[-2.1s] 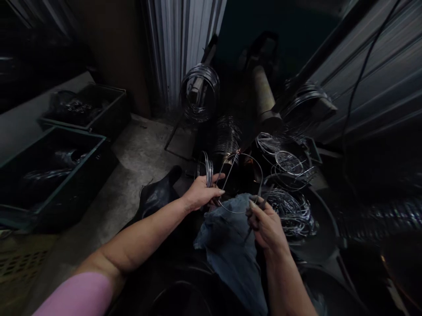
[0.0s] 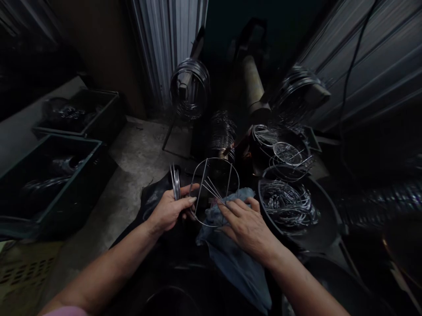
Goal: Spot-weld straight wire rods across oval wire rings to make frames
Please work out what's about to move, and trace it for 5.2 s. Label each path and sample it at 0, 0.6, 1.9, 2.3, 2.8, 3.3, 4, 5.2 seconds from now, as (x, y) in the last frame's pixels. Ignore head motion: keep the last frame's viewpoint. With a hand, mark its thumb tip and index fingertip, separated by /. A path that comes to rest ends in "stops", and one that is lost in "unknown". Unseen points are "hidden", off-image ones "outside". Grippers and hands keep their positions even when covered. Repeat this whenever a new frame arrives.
oval wire ring with crossbars: (216, 192) (218, 182) (217, 175) (218, 174) (220, 179) (206, 222) (223, 194) (223, 177)
thick bundle of wire rods: (175, 183) (179, 173) (175, 173) (175, 171) (174, 176) (190, 188) (183, 168) (184, 155)
small bunch of straight wire rods: (214, 190) (217, 181) (217, 174) (220, 173) (221, 177) (205, 196) (245, 168) (243, 157)
left hand: (196, 197)/(199, 186) (199, 186)/(201, 177) (197, 183)/(200, 176) (197, 182)/(201, 175) (197, 187)/(200, 182) (201, 207)/(206, 206) (206, 182)/(208, 176) (208, 163)/(209, 160)
right hand: (223, 223)/(217, 205) (225, 208)/(220, 194) (224, 201)/(220, 188) (226, 201)/(221, 189) (226, 207)/(221, 194) (218, 216)/(210, 213) (234, 180)/(237, 184) (235, 164)/(237, 167)

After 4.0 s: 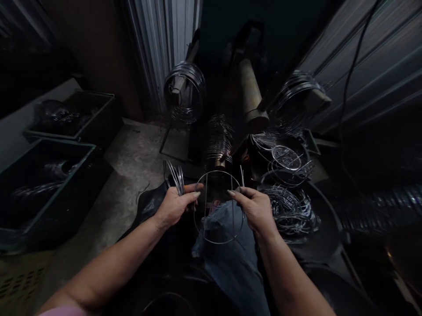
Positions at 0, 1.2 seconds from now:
oval wire ring with crossbars: (219, 207) (219, 188)
thick bundle of wire rods: (176, 178) (178, 164)
small bunch of straight wire rods: (242, 178) (240, 166)
left hand: (201, 194)/(203, 186) (203, 173)/(204, 169)
right hand: (230, 191)/(234, 195) (232, 174)/(234, 177)

